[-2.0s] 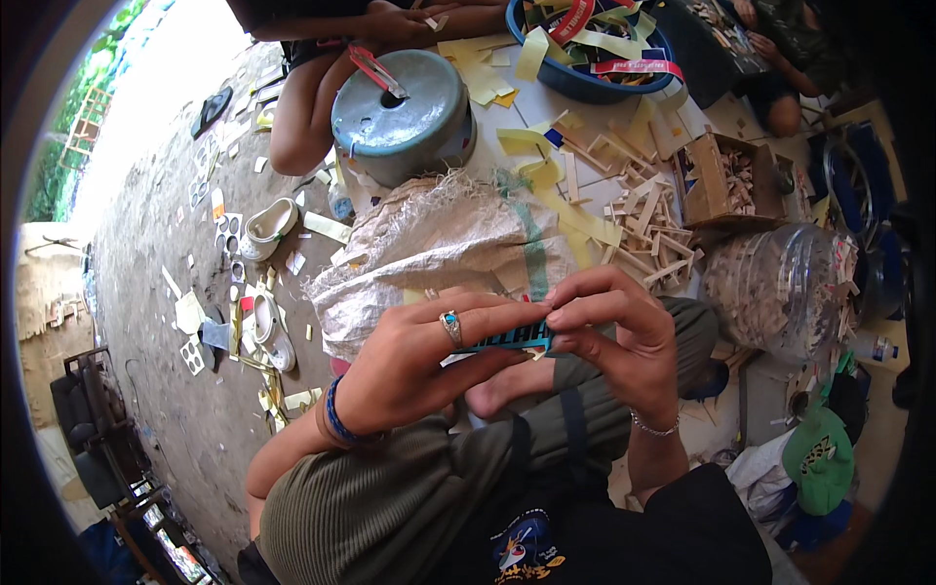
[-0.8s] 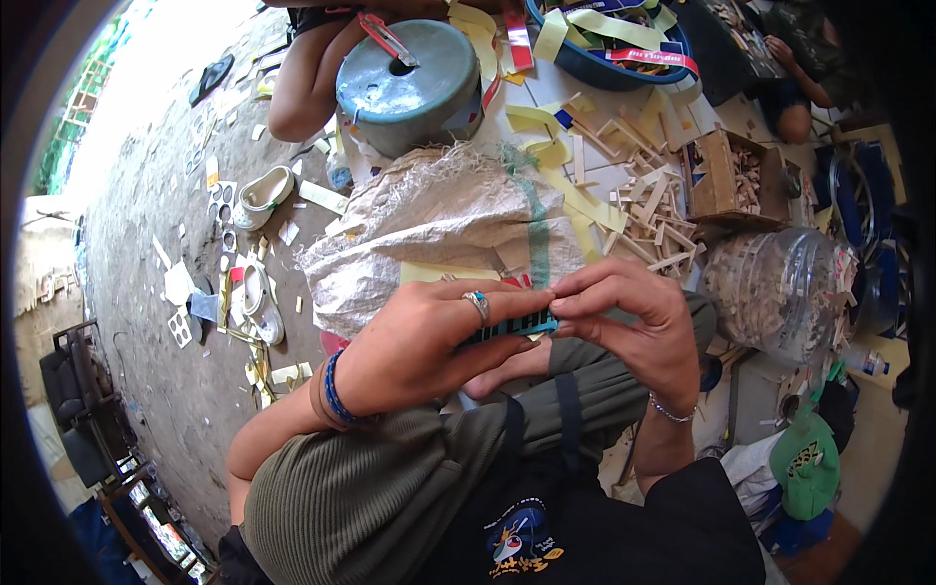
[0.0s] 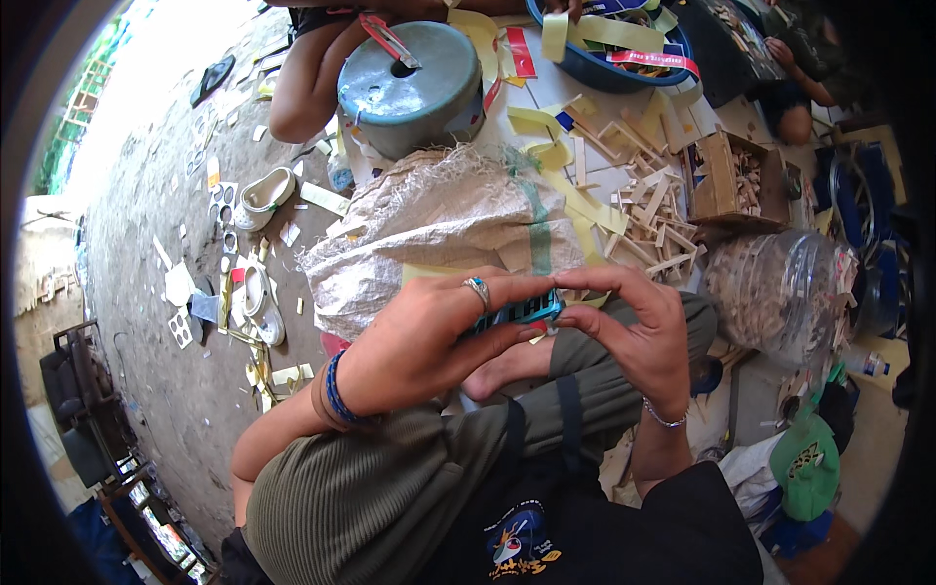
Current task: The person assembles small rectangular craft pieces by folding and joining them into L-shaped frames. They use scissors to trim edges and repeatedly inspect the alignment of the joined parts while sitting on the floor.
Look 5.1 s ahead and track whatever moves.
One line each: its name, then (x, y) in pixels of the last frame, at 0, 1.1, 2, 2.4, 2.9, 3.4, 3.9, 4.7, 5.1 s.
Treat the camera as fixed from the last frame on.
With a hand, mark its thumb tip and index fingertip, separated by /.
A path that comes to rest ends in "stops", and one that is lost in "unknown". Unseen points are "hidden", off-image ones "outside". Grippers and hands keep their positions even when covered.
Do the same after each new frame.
teal-covered wooden U-shaped frame: (518, 312) (519, 309) (499, 342) (501, 344) (497, 349) (505, 351) (516, 353) (502, 344) (503, 336)
left hand: (520, 338)/(546, 281) (518, 335)/(534, 281) (505, 310)/(514, 249) (509, 304)/(522, 261) (505, 288)/(518, 274) (508, 296)/(516, 281) (512, 299)/(523, 276) (517, 270)/(516, 271) (508, 257)/(515, 250)
right hand: (565, 318)/(566, 282) (558, 311)/(558, 295) (550, 303)/(551, 270) (558, 309)/(558, 278) (558, 320)/(553, 281) (553, 318)/(553, 286) (566, 308)/(564, 281) (563, 303)/(565, 269) (566, 294)/(577, 246)

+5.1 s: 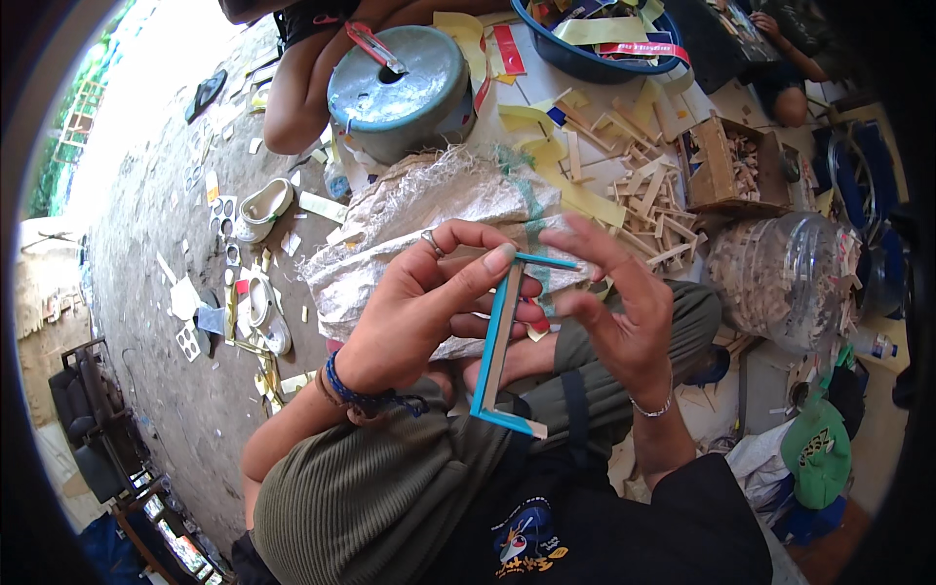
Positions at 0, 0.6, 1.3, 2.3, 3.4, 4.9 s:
teal-covered wooden U-shaped frame: (497, 336) (501, 324) (530, 310) (519, 314) (419, 274) hidden
red utility knife: (538, 304) (538, 304) (538, 304) (538, 304) (538, 304) (575, 268)
teal sticker strip with yellow backing: (419, 273) (419, 273) (419, 273) (419, 273) (419, 273) (483, 291)
left hand: (497, 257)/(506, 249) (487, 267)/(493, 247) (511, 341)/(508, 276) (507, 342)/(523, 286) (439, 246)/(429, 231) (484, 296)/(492, 259)
right hand: (559, 291)/(567, 242) (528, 336)/(519, 269) (600, 287)/(568, 296) (580, 346)/(572, 290) (536, 296)/(543, 274) (549, 283)/(552, 258)

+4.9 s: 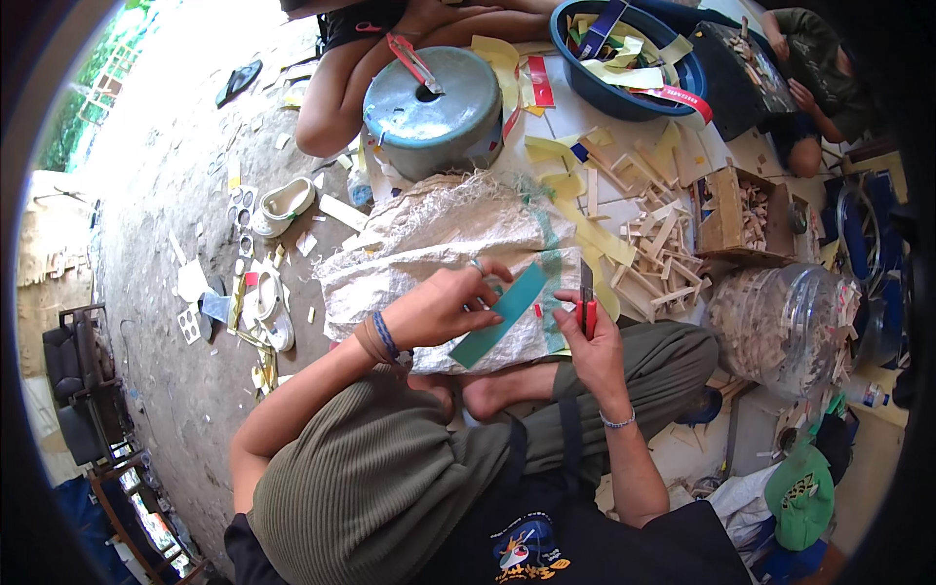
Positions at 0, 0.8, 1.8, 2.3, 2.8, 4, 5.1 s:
red utility knife: (588, 303) (590, 297) (612, 282) (609, 286) (607, 287) (612, 282) (600, 284)
teal sticker strip with yellow backing: (499, 314) (544, 301) (556, 284) (552, 283) (547, 284) (543, 285) (536, 282)
left hand: (494, 319)/(505, 285) (524, 327)/(531, 268) (532, 309)/(531, 283) (516, 295)/(521, 273) (510, 301)/(513, 275) (508, 300)/(508, 281) (503, 290)/(504, 268)
right hand: (557, 313)/(562, 290) (563, 299)/(556, 302) (586, 280)/(586, 268) (584, 279)/(582, 269) (583, 280)/(580, 267) (581, 276)/(582, 265) (570, 277)/(574, 268)

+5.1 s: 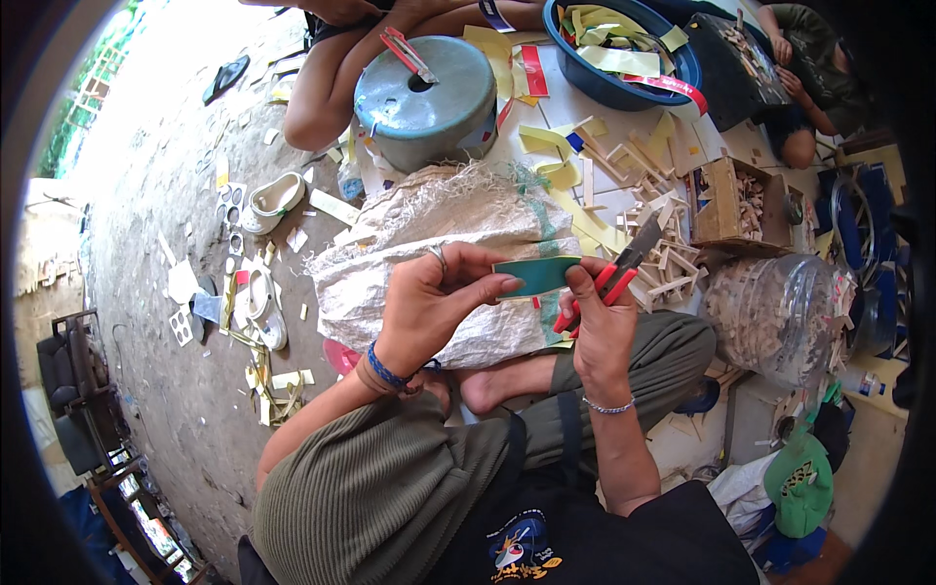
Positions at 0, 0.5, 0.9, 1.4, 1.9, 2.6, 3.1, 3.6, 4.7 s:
red utility knife: (613, 278) (589, 292) (563, 300) (565, 298) (563, 297) (585, 287) (613, 261) (548, 297) (540, 302)
teal sticker strip with yellow backing: (537, 275) (488, 231) (485, 229) (492, 234) (490, 236) (498, 246) (501, 256) (483, 242) (489, 262)
left hand: (503, 283)/(503, 261) (467, 243)/(462, 247) (465, 240)/(458, 247) (473, 246)/(464, 249) (474, 250)/(465, 252) (481, 264)/(471, 263) (481, 269)/(470, 268) (469, 254)/(461, 249) (495, 268)/(477, 231)
right hand: (570, 269)/(573, 260) (568, 282)/(572, 254) (545, 314)/(562, 263) (547, 309)/(563, 258) (548, 309)/(561, 259) (566, 299)/(578, 244) (594, 269)/(613, 219) (537, 305)/(558, 296) (527, 262)/(526, 253)

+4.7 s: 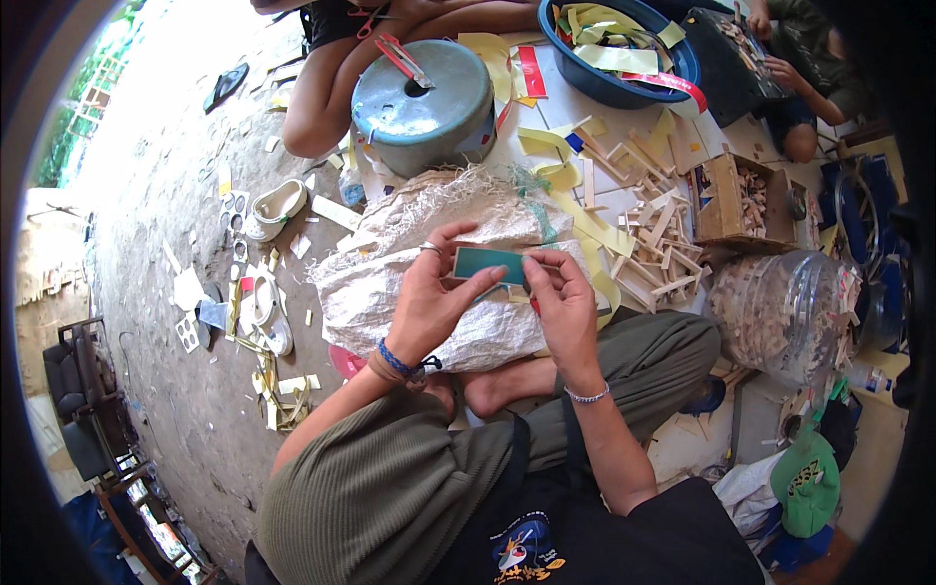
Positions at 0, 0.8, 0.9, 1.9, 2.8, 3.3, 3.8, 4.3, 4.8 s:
teal sticker strip with yellow backing: (488, 266) (500, 269) (500, 266) (518, 291) (502, 251) (479, 277) (474, 269) (480, 278) (477, 267)
left hand: (495, 273)/(477, 236) (486, 288)/(497, 256) (485, 287)/(501, 257) (505, 299)/(512, 274) (509, 294)/(514, 263) (507, 296)/(473, 210) (496, 287)/(476, 230) (504, 294)/(487, 250) (495, 292)/(476, 239)
right hand: (527, 266)/(526, 257) (543, 279)/(558, 268) (538, 284)/(553, 270) (531, 300)/(538, 277) (536, 280)/(530, 263) (525, 280)/(520, 275) (527, 280)/(526, 267) (528, 284)/(531, 273) (529, 292)/(525, 273)

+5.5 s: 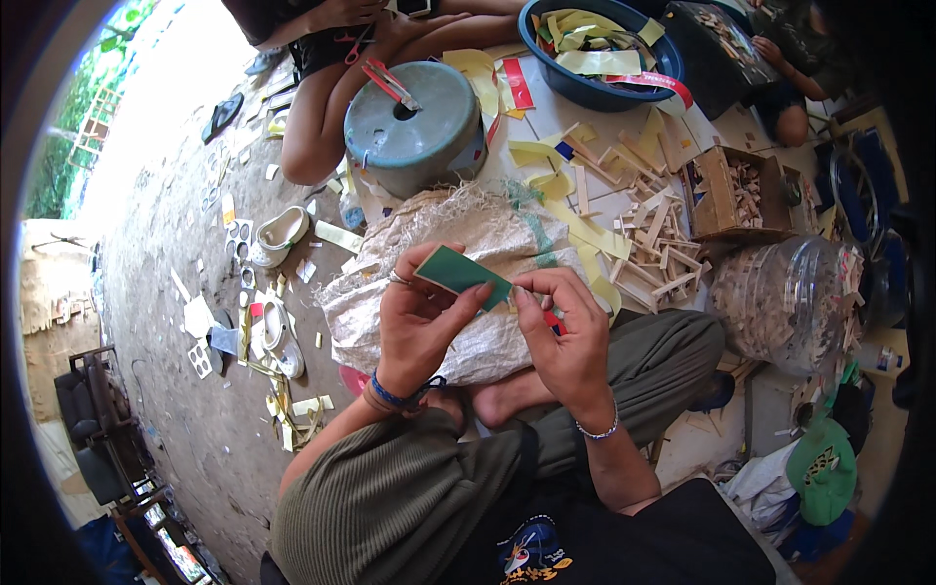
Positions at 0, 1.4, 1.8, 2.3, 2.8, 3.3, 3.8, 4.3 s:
teal-covered wooden U-shaped frame: (467, 318) (467, 318) (467, 318) (467, 318) (491, 304) (521, 304) (496, 257) (492, 246)
teal sticker strip with yellow backing: (464, 275) (437, 229) (478, 248) (575, 246) (539, 250) (592, 296) (591, 278) (541, 297)
left hand: (481, 297)/(453, 247) (404, 248)/(406, 239) (436, 260)/(440, 253) (457, 301)/(454, 286) (483, 318)/(481, 301) (499, 284)/(512, 293) (483, 270)/(489, 228) (477, 267)/(486, 223)
right hand: (522, 298)/(522, 285) (616, 265)/(620, 262) (490, 280)/(492, 256) (575, 264)/(583, 252) (504, 310)/(545, 260) (521, 330)/(581, 298) (588, 319)/(618, 278) (562, 300)/(561, 295)

